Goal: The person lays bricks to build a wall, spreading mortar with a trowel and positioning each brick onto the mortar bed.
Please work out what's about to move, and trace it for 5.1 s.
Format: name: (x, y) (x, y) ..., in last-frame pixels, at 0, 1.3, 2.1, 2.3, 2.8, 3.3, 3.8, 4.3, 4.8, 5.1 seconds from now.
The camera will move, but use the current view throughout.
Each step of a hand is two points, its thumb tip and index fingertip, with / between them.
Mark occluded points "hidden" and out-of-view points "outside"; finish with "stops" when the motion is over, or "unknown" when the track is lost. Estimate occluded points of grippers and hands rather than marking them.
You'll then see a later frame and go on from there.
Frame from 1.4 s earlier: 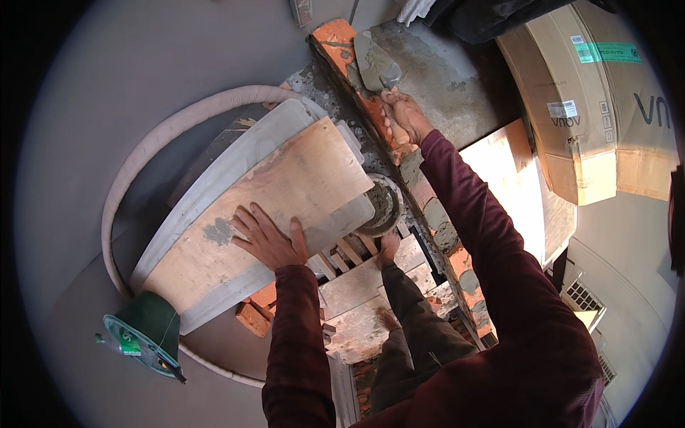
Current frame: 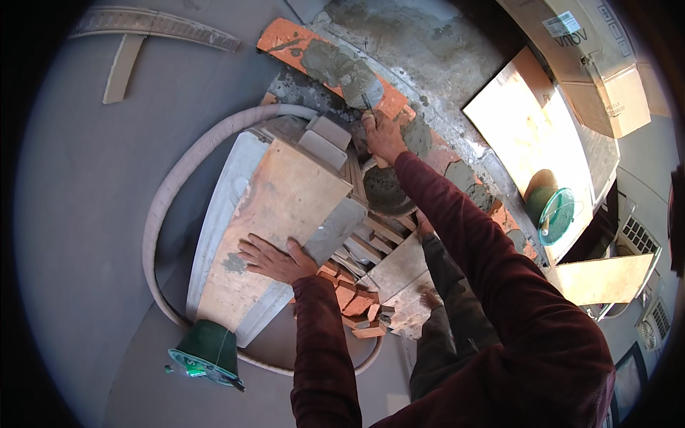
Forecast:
steel trowel with wooden handle: (365, 98) (365, 78) (364, 96) (373, 108) (396, 111) (410, 93) (443, 179) (406, 176) (394, 204) (407, 178)
right hand: (366, 117)/(370, 122) (380, 115)/(386, 106) (380, 114)/(386, 124) (383, 124)/(389, 127) (405, 137)/(415, 130) (417, 115)/(423, 121) (448, 213)/(452, 204) (417, 200)/(419, 197) (405, 223)/(409, 214) (402, 199)/(406, 194)

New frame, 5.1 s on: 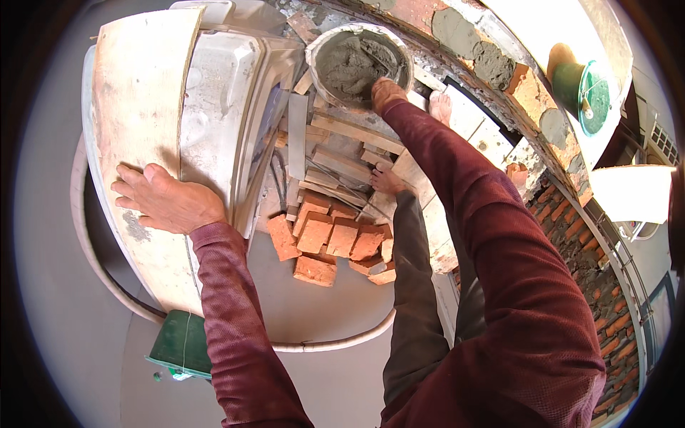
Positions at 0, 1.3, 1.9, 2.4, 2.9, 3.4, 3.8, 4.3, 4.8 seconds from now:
steel trowel with wooden handle: (379, 64) (358, 92) (360, 96) (437, 113) (446, 119) outside hidden outside outside
left hand: (146, 168)/(120, 170) (150, 180)/(123, 182) (142, 193)/(118, 192) (142, 176)/(117, 192) (153, 149)/(121, 171) (160, 144)/(126, 170) (167, 138)/(130, 167) (168, 136)/(132, 164) unknown
right hand: (380, 92)/(384, 86) (383, 130)/(381, 123) (393, 127)/(382, 117) (473, 164)/(456, 147) (503, 192)/(479, 165) outside outside outside outside

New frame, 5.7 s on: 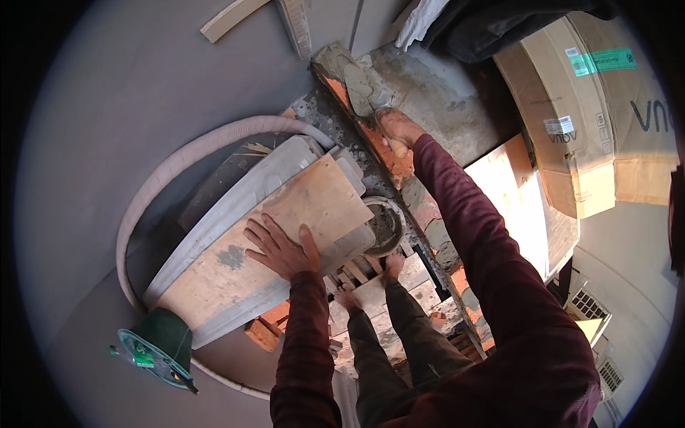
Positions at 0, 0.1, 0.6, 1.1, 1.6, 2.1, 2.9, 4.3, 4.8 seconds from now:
steel trowel with wooden handle: (371, 98) (373, 106) (363, 98) (354, 90) (396, 98) (387, 225) (379, 233) (421, 211) (391, 117)
left hand: (302, 226)/(264, 216) (301, 228)/(263, 218) (301, 228)/(263, 217) (301, 225)/(262, 215) (304, 223)/(266, 212) (288, 219)/(263, 209) (288, 217)/(257, 200) (297, 223)/(260, 210) (305, 228)/(262, 215)
right hand: (380, 125)/(379, 124) (381, 125)/(381, 125) (365, 115)/(370, 114) (357, 120)/(360, 114) (401, 133)/(407, 127) (399, 234)/(400, 232) (380, 248)/(381, 250) (420, 262)/(416, 242) (387, 160)/(395, 150)

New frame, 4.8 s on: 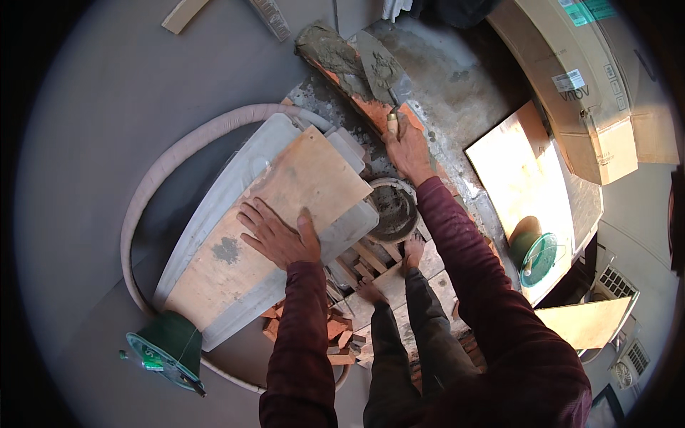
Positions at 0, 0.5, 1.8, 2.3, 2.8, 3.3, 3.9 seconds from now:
steel trowel with wooden handle: (387, 86) (381, 96) (389, 69) (401, 200) (403, 231) (505, 331) (577, 237)
left hand: (301, 210)/(254, 200) (306, 207)/(257, 199) (308, 208)/(259, 199) (293, 201)/(251, 191) (288, 205)/(235, 194) (400, 290)/(397, 283) (383, 357)/(374, 342)
right hand: (389, 131)/(397, 120) (389, 108)/(397, 111) (403, 114)/(408, 95) (411, 216)/(412, 207) (412, 264)/(417, 253) (481, 353)/(485, 351) (540, 258)/(539, 253)

